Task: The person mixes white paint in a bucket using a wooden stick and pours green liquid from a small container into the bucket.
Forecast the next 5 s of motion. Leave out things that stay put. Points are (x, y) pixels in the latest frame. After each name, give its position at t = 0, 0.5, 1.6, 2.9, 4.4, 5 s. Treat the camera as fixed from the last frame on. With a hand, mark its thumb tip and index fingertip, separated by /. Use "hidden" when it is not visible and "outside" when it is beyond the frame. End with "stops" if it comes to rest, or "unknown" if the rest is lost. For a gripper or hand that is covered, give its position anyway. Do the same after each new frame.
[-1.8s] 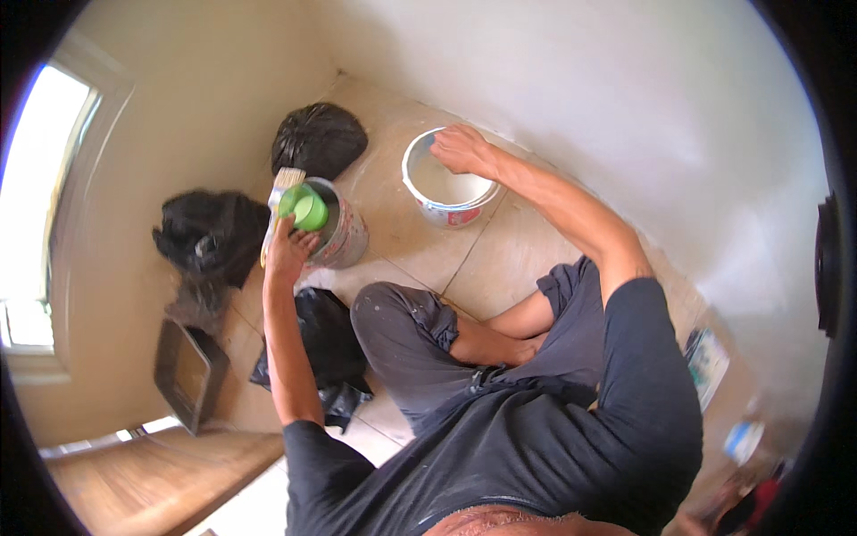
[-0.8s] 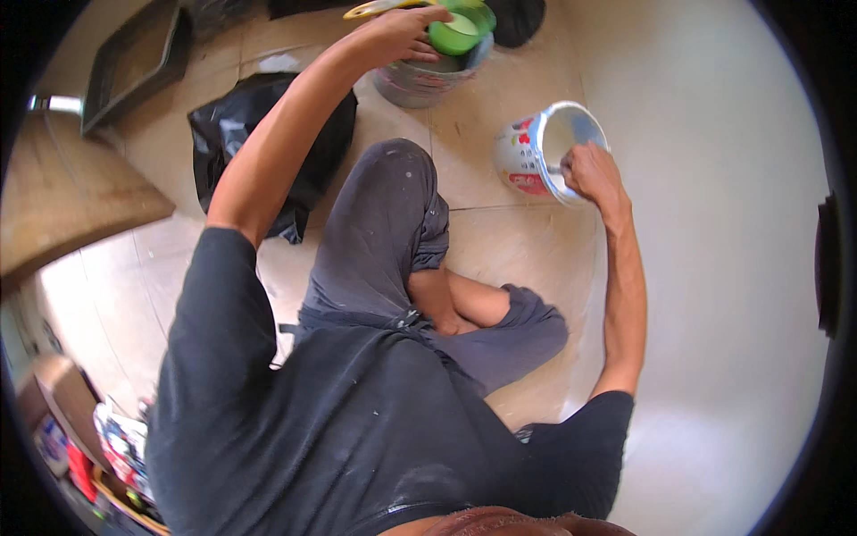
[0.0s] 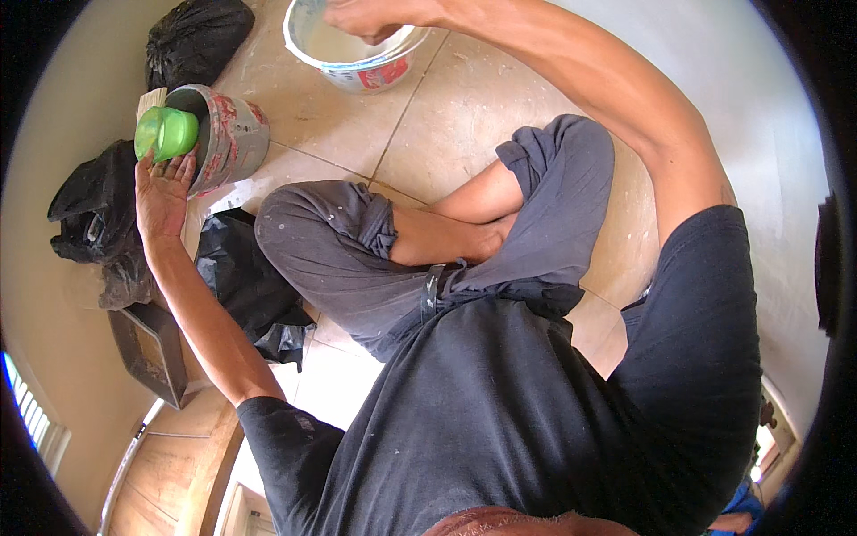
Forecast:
small green plastic cup: (166, 134) (166, 135) (170, 134) (175, 128) stops
paint-coated wooden stirring stick: hidden hidden (346, 48) (360, 51) (359, 9) (349, 11)
left hand: (150, 150)/(170, 137) (149, 155)/(168, 143) (151, 153)/(170, 141) (157, 151)/(174, 138) (166, 135)/(185, 125) (163, 140)/(181, 126)
right hand: (363, 31)/(354, 22) (345, 12)/(336, 0) (361, 27)/(352, 22) (369, 29)/(363, 24) outside outside

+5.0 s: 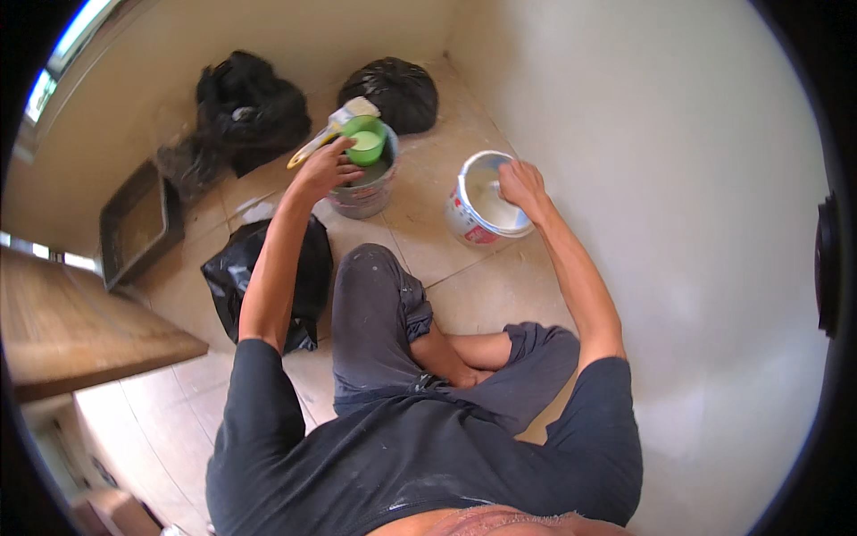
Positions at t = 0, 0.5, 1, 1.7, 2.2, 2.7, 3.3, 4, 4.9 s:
small green plastic cup: (363, 141) (359, 141) (360, 142) (369, 137) (433, 131) (466, 149) (480, 155) (470, 135) (462, 124)
paint-coated wooden stirring stick: (494, 185) (489, 212) (510, 213) hidden hidden (488, 208) (493, 219) (486, 212) hidden
left hand: (350, 140)/(356, 144) (347, 142)/(346, 146) (349, 142)/(349, 144) (357, 136)/(359, 139) (422, 130)/(421, 135) (462, 146)/(438, 132) (484, 166)/(461, 124) (464, 129)/(454, 136) (447, 120)/(446, 125)
right hand: (511, 184)/(512, 182) (509, 214)/(510, 212) (522, 208)/(522, 205) (515, 207)/(516, 205) (513, 184)/(514, 184) (507, 203)/(509, 202) (512, 213)/(513, 209) (503, 208)/(506, 205) (511, 186)/(513, 184)

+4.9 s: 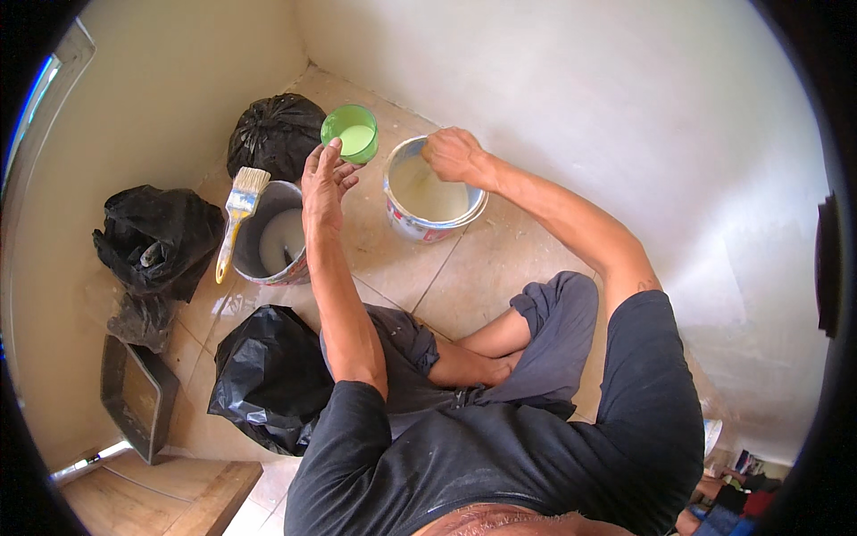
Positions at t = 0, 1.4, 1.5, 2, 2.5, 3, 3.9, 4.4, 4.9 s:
small green plastic cup: (351, 134) (281, 183) (278, 184) (278, 181) stops
paint-coated wooden stirring stick: hidden hidden hidden hidden (434, 197) (461, 199) (425, 177) (442, 205) (458, 193)
left hand: (332, 142)/(337, 144) (261, 191)/(258, 189) (256, 193)/(255, 191) (257, 191)/(257, 188) stops
right hand: (438, 163)/(439, 160) (440, 158)/(442, 157) (456, 172)/(458, 170) (434, 161)/(436, 158) (449, 184)/(454, 183) (466, 183)/(469, 181) (442, 166)/(445, 166) (458, 184)/(461, 183) (470, 178)/(472, 178)

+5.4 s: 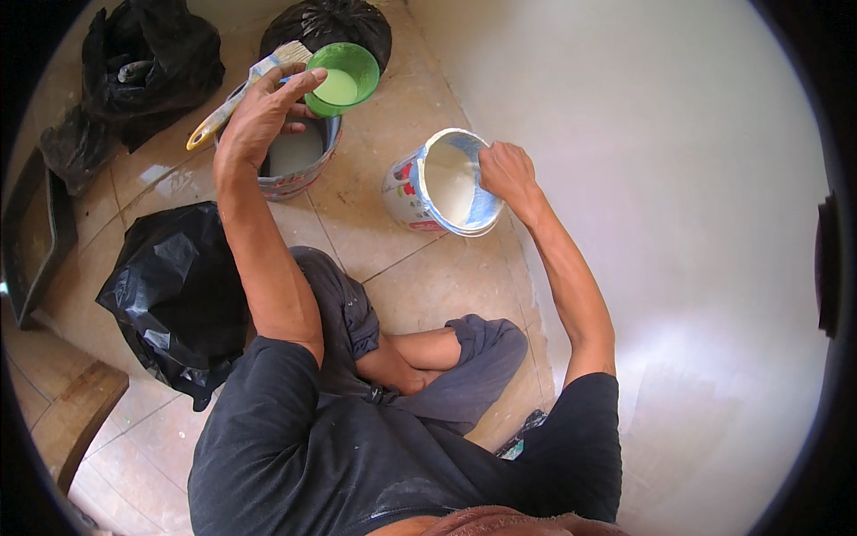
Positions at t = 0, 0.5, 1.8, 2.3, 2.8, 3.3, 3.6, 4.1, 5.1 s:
small green plastic cup: (340, 78) (338, 78) (322, 77) (347, 84) (360, 91) (350, 81) stops
paint-coated wooden stirring stick: (473, 167) (449, 165) (439, 158) (442, 203) (475, 211) (452, 201) (435, 194) (443, 182) (457, 160)
left hand: (317, 71)/(311, 71) (317, 71)/(307, 70) (296, 70)/(296, 71) (331, 78)/(317, 73) (349, 86)/(326, 79) (329, 73)/(319, 70) (321, 75)/(314, 73) (321, 73)/(312, 71) (328, 75)/(317, 72)
right hand: (490, 167)/(492, 167) (470, 169)/(472, 167) (458, 150)/(457, 148) (466, 192)/(466, 191) (487, 204)/(489, 199) (482, 169)/(481, 168) (459, 189)/(456, 184) (462, 202)/(465, 201) (473, 162)/(475, 158)

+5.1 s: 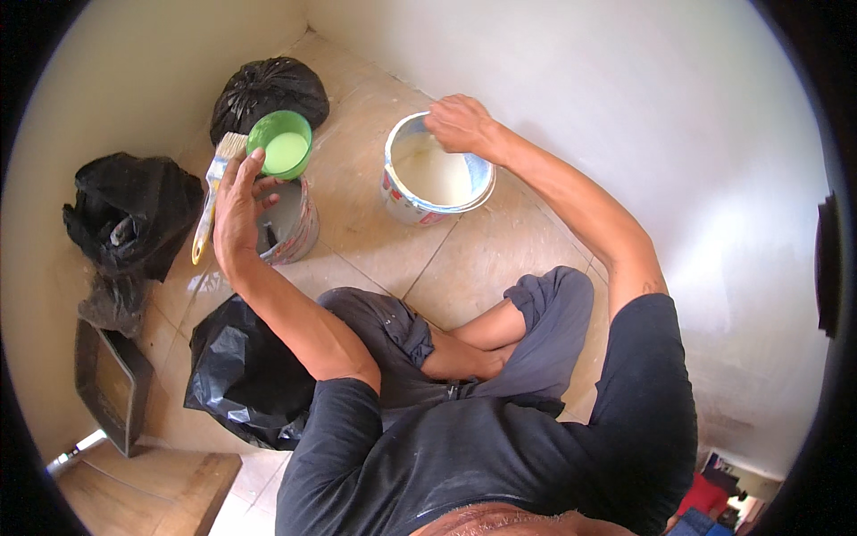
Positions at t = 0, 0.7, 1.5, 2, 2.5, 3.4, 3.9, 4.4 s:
paint-coated wooden stirring stick: (427, 143) (438, 164) (451, 188) (455, 169) (442, 155) (428, 185) (426, 165) (424, 146)
right hand: (442, 136)/(442, 132) (456, 139)/(457, 139) (463, 170)/(463, 166) (464, 155)/(463, 151) (453, 145)/(453, 140) (443, 169)/(443, 159) (467, 152)/(467, 147) (435, 142)/(440, 139)

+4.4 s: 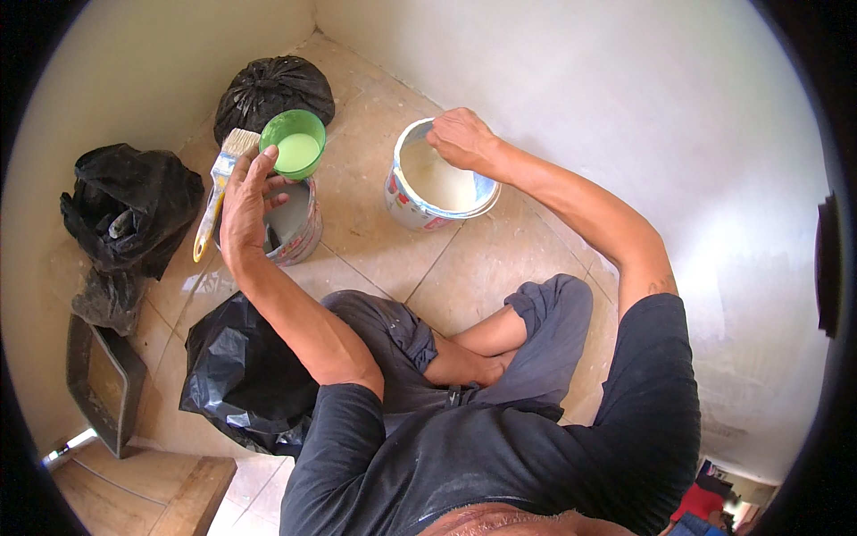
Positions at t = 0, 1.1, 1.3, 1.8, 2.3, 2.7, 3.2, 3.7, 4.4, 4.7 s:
small green plastic cup: (293, 143) (295, 141) (294, 144) (294, 144) (301, 141) (316, 139) (314, 139) (382, 124) (403, 123) (411, 122)
paint-coated wooden stirring stick: (431, 151) (427, 165) (455, 173) (446, 155) (434, 154) (435, 185) (476, 138) (460, 151) (468, 154) (467, 156)
left hand: (270, 149)/(265, 148) (274, 148)/(270, 147) (274, 148)/(268, 147) (271, 148)/(267, 147) (278, 146)/(272, 145) (294, 139)/(289, 138) (292, 140)/(286, 139) (373, 124)/(334, 113) (423, 144)/(360, 85) (426, 150)/(372, 77)
right hand: (442, 147)/(448, 144) (446, 155)/(450, 153) (466, 160)/(469, 157) (464, 144)/(464, 141) (453, 144)/(453, 142) (466, 170)/(469, 167) (522, 120)/(528, 118) (497, 137)/(496, 133) (491, 148)/(495, 144) (489, 150)/(495, 146)

